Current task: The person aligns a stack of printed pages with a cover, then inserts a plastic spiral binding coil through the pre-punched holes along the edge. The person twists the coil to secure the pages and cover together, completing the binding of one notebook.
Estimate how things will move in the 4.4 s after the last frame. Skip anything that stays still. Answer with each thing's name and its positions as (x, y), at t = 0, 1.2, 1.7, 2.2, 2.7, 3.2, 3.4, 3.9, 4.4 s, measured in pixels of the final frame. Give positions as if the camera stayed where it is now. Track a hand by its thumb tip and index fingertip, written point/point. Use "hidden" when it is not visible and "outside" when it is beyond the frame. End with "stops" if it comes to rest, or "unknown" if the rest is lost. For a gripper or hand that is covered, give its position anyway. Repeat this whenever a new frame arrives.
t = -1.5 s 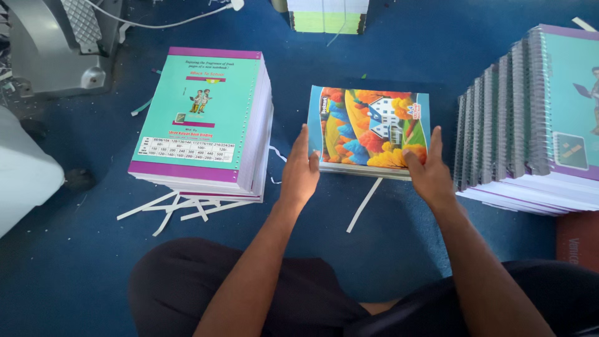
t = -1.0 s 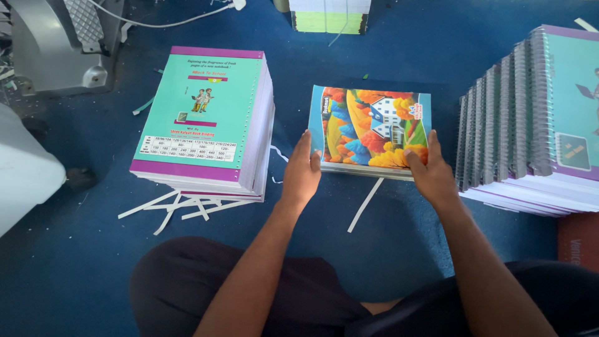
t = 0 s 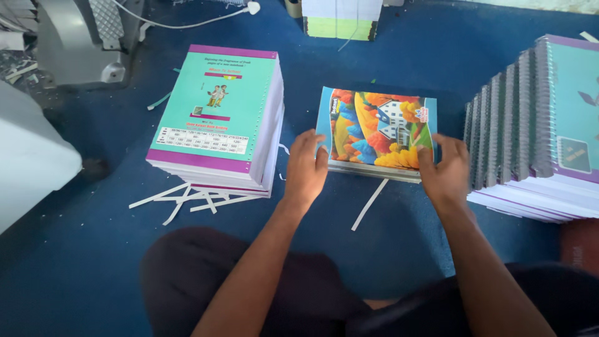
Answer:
teal punched notebook pages with cover: (217, 109) (217, 109) (217, 109) (218, 110) (217, 108) (215, 109) (214, 109) (218, 108) (241, 102)
left hand: (322, 148)/(321, 137) (266, 106)/(261, 103) (269, 131)/(253, 114) (255, 125)/(251, 115) (257, 122)/(250, 112) (258, 121)/(245, 110) (265, 116)/(243, 110) (254, 122)/(227, 58) (233, 91)/(240, 109)
right hand: (424, 150)/(435, 139) (417, 159)/(418, 149) (415, 157)/(416, 149) (414, 158)/(415, 149) (393, 151)/(394, 143) (283, 104)/(277, 119) (268, 91)/(259, 113) (251, 114)/(245, 120) (264, 111)/(259, 109)

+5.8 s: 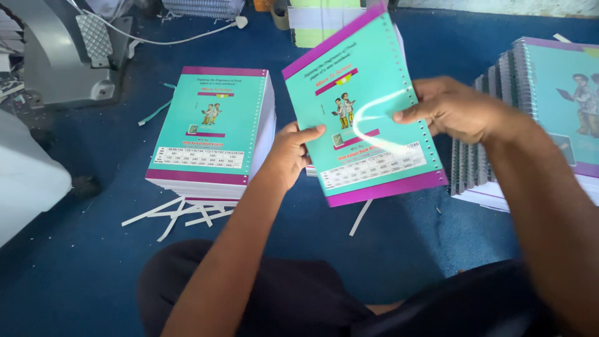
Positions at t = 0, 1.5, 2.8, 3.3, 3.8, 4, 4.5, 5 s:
teal punched notebook pages with cover: (363, 108) (374, 150) (376, 157) (388, 107) (383, 113) (385, 116) (385, 112) (386, 110)
left hand: (322, 125)/(323, 121) (316, 146)/(321, 145) (317, 153)/(320, 148) (324, 122)/(322, 98) (322, 126)/(311, 102) (322, 128)/(312, 99) (319, 120)/(311, 104) (321, 118)/(314, 105)
right hand: (395, 116)/(383, 106) (390, 170)/(373, 148) (423, 155)/(432, 160) (433, 126)/(435, 113) (436, 127)/(442, 101) (436, 124)/(437, 102) (429, 120)/(430, 105) (432, 124)/(437, 99)

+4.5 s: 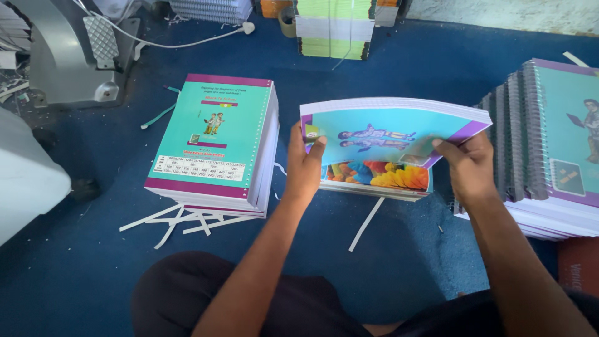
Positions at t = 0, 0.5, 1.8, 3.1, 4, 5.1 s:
teal punched notebook pages with cover: (391, 133) (392, 131) (390, 130) (383, 137) (393, 103) (413, 112)
left hand: (324, 138)/(316, 121) (326, 136)/(319, 122) (323, 135)/(317, 124) (321, 137)/(316, 124) (345, 124)/(343, 109) (354, 127)/(342, 104)
right hand: (436, 143)/(438, 127) (439, 146)/(445, 122) (433, 146)/(444, 123) (369, 130)/(369, 111) (426, 111)/(420, 98) (421, 126)/(432, 108)

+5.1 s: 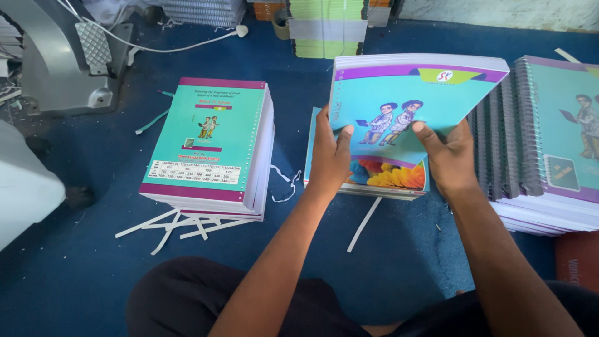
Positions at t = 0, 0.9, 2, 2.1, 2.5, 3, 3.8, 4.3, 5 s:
teal punched notebook pages with cover: (407, 110) (395, 108) (411, 107) (411, 106) (407, 108) (402, 111) (434, 107) (440, 154) (422, 106)
left hand: (349, 127)/(337, 104) (348, 129)/(338, 114) (350, 128)/(341, 109) (352, 128)/(341, 108) (351, 126)/(342, 109) (350, 129)/(341, 111) (355, 137)/(352, 117) (376, 159)/(385, 143) (358, 137)/(352, 116)
right hand: (416, 125)/(426, 106) (417, 113)/(427, 104) (417, 123)/(434, 102) (417, 124)/(432, 102) (417, 119)/(430, 102) (417, 121)/(431, 105) (425, 127)/(435, 105) (446, 133)/(435, 112) (428, 122)/(430, 101)

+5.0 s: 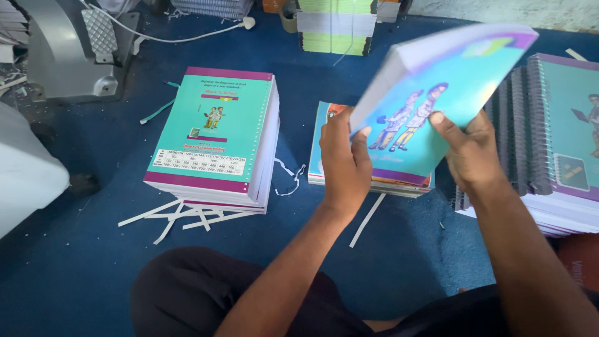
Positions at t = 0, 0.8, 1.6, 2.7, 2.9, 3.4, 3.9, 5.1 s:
teal punched notebook pages with cover: (431, 101) (384, 130) (377, 147) (377, 151) (377, 152) (371, 152) (377, 152) (377, 152)
left hand: (364, 131)/(359, 110) (367, 163)/(356, 154) (371, 173)/(362, 168) (376, 180)/(360, 175) (376, 180)/(360, 175) (375, 179)/(362, 174) (369, 212)/(366, 208) (407, 168)/(400, 168)
right hand: (436, 118)/(439, 96) (392, 114)/(398, 96) (369, 131)/(368, 102) (368, 137)/(365, 111) (367, 137)/(361, 111) (369, 137)/(366, 130) (372, 133)/(369, 131) (518, 133)/(519, 125)

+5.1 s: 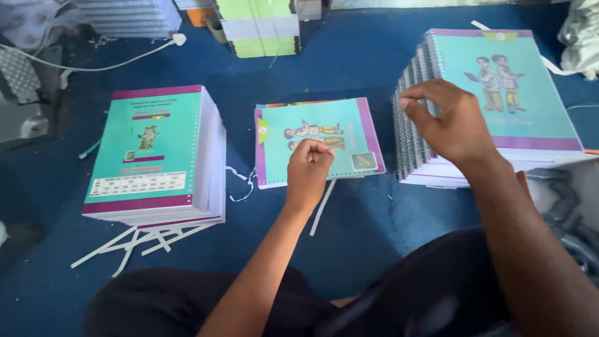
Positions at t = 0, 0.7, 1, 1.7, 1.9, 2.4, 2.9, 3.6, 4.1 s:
clear plastic spiral coil: hidden hidden hidden (559, 217) (575, 203) (563, 126) (322, 161) (292, 173) (297, 170)
left hand: (332, 152)/(327, 152) (404, 157)/(396, 159) (412, 165)/(404, 167) (393, 168)/(387, 169) (387, 166)/(381, 167) (346, 161)/(335, 144) (316, 187)/(304, 150) (301, 181)/(296, 165) (297, 177)/(300, 172)
right hand: (402, 102)/(403, 95) outside/(597, 139) (576, 190)/(582, 192) (573, 205)/(578, 201) outside (577, 124)/outside (342, 151)/(337, 122) (313, 172)/(307, 168) (322, 166)/(315, 163)

